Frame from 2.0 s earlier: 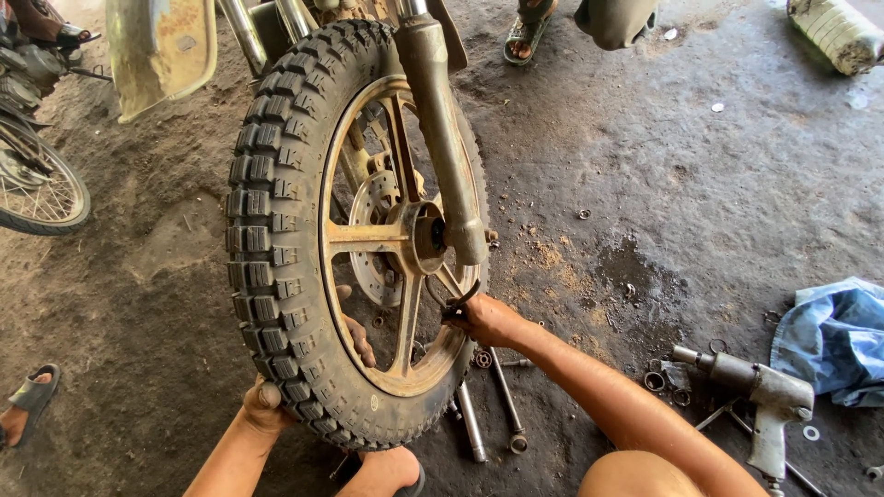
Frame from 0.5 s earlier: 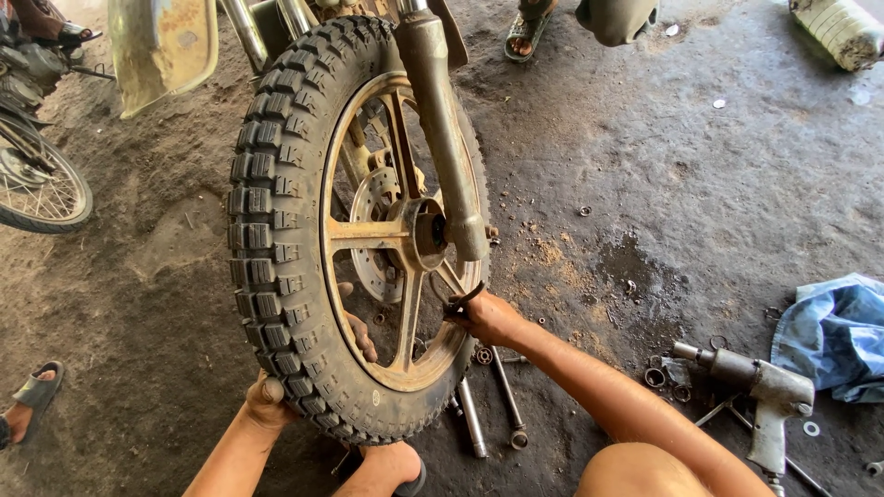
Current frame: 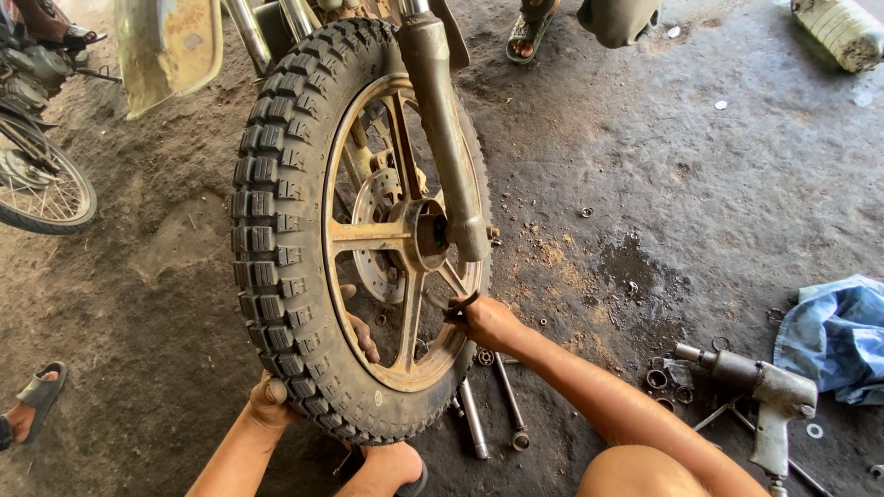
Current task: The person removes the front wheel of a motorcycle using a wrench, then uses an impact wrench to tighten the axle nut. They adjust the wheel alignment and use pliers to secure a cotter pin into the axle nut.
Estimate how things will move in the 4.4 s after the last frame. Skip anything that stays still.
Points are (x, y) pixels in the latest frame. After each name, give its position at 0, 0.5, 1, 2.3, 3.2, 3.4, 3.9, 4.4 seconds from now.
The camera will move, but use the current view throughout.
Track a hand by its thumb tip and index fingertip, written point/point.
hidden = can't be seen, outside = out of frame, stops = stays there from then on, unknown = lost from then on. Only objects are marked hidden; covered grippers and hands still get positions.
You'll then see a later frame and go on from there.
motorcycle front wheel with knobby tire: (380, 235) (379, 233) (379, 234) (384, 236) (349, 258) stops
dark metal pliers: (457, 304) (459, 299) (461, 298) (458, 305) (536, 374) (555, 391) stops
left hand: (283, 387)/(350, 288) (282, 387)/(352, 288) (281, 387)/(349, 296) (285, 390)/(356, 292) (331, 395)/(293, 373) (322, 399)/(291, 383) (349, 437)/(280, 409) (326, 413)/(296, 399)
right hand: (449, 320)/(443, 306) (449, 319)/(451, 312) (451, 321)/(451, 312) (452, 324)/(455, 317) (351, 467)/(327, 365) (335, 474)/(322, 387) (382, 461)/(347, 369) (364, 461)/(350, 402)

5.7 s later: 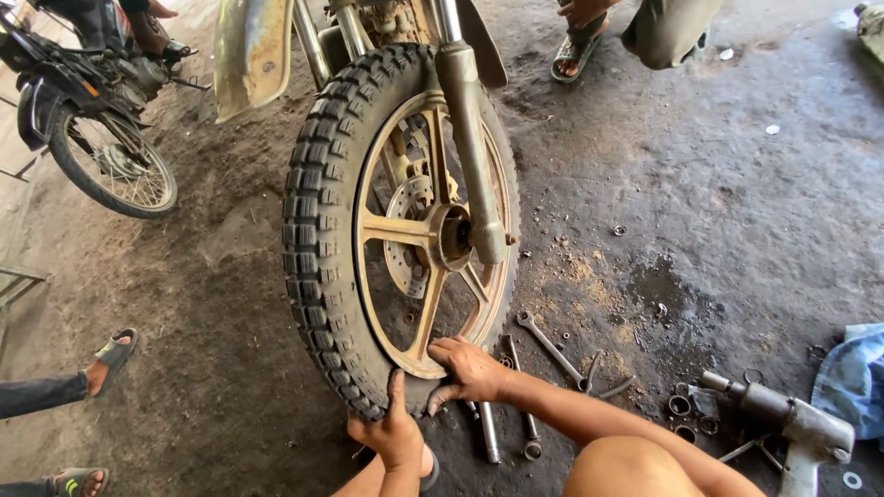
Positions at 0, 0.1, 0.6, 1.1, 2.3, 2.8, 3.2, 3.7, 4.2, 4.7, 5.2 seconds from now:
motorcycle front wheel with knobby tire: (413, 235) (413, 230) (421, 237) (437, 216) (425, 226) (418, 224) (405, 226) (419, 217) (418, 216) (407, 231) (416, 223)
left hand: (397, 373)/(368, 365) (388, 365)/(358, 355) (425, 387)/(374, 377) (395, 342)/(368, 331) (418, 364)/(387, 351) (444, 384)/(387, 357) (420, 378)/(386, 357) (409, 364)/(400, 358) (413, 355)/(385, 335) (415, 387)/(408, 367) (431, 382)/(395, 357)
right hand: (434, 415)/(434, 361) (421, 417)/(430, 363) (460, 404)/(455, 325) (435, 393)/(449, 312) (440, 412)/(431, 342) (453, 409)/(442, 333) (436, 406)/(431, 351) (409, 382)/(404, 337) (458, 393)/(433, 330) (433, 404)/(425, 352) (444, 402)/(426, 323)

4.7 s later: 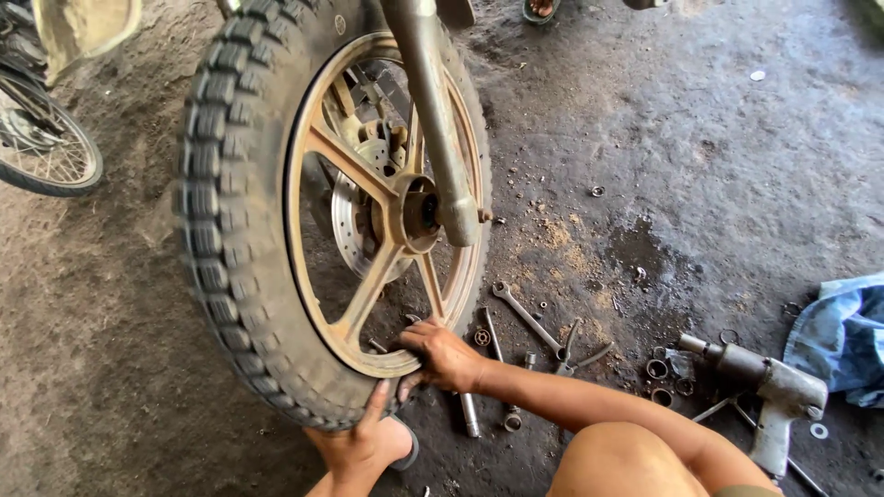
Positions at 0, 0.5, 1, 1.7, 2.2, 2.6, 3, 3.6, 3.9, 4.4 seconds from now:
motorcycle front wheel with knobby tire: (363, 211) (373, 202) (380, 201) (370, 196) (372, 213) (361, 211) (355, 221) (344, 223) (351, 225) (352, 224)
left hand: (381, 391)/(369, 375) (400, 383)/(358, 356) (394, 379)/(357, 354) (397, 367)/(359, 351) (373, 367)/(326, 356) (377, 378)/(319, 370) (376, 383)/(348, 373) (378, 403)/(319, 398) (327, 377)/(280, 369) (373, 401)/(309, 399)
right hand: (404, 402)/(393, 344) (414, 406)/(389, 321) (409, 399)/(393, 338) (411, 378)/(407, 312) (456, 322)/(428, 331) (456, 323)/(422, 330) (450, 326)/(418, 336) (450, 307)/(464, 307) (388, 438)/(372, 351) (420, 417)/(394, 339)

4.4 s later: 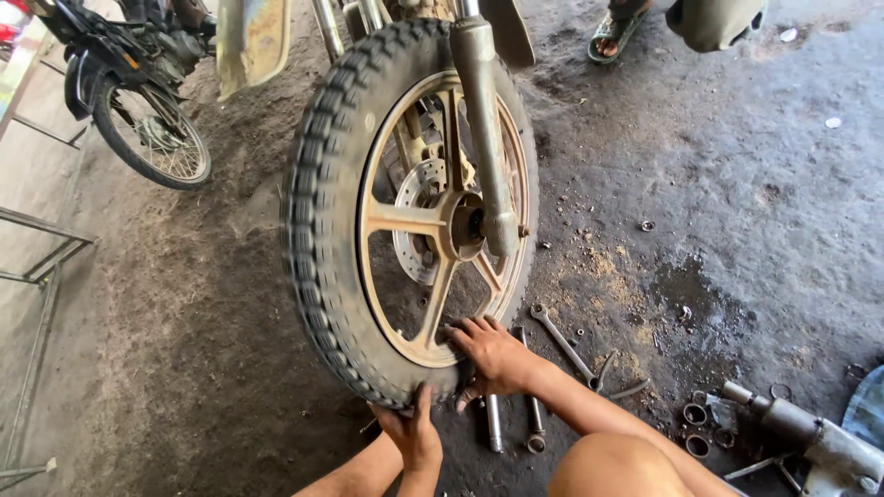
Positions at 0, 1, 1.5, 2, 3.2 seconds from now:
motorcycle front wheel with knobby tire: (424, 222) (445, 225) (437, 219) (442, 227) (434, 210)
left hand: (421, 382)/(366, 370) (400, 346)/(360, 328) (416, 372)/(370, 359) (402, 357)/(371, 347) (413, 378)/(375, 355)
right hand: (460, 408)/(446, 332) (429, 388)/(425, 344) (454, 379)/(470, 328) (419, 397)/(425, 356) (471, 385)/(471, 338)

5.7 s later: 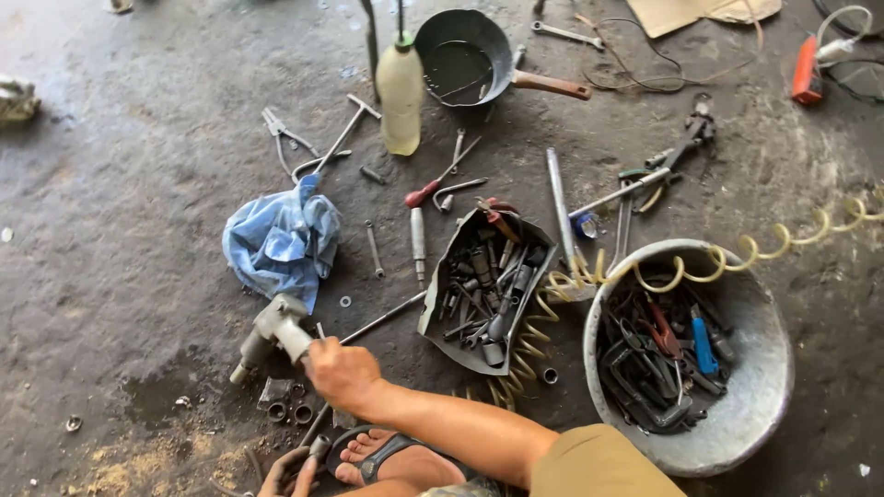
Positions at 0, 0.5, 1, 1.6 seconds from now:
silver pneumatic impact wrench: (275, 329) (295, 326) (284, 320) (284, 320)
yellow coiled air hose: (559, 286) (559, 286) (633, 342) (582, 323)
right hand: (308, 361)/(322, 355) (298, 322)/(302, 318) (267, 453)/(273, 406) (605, 398)/(622, 373)

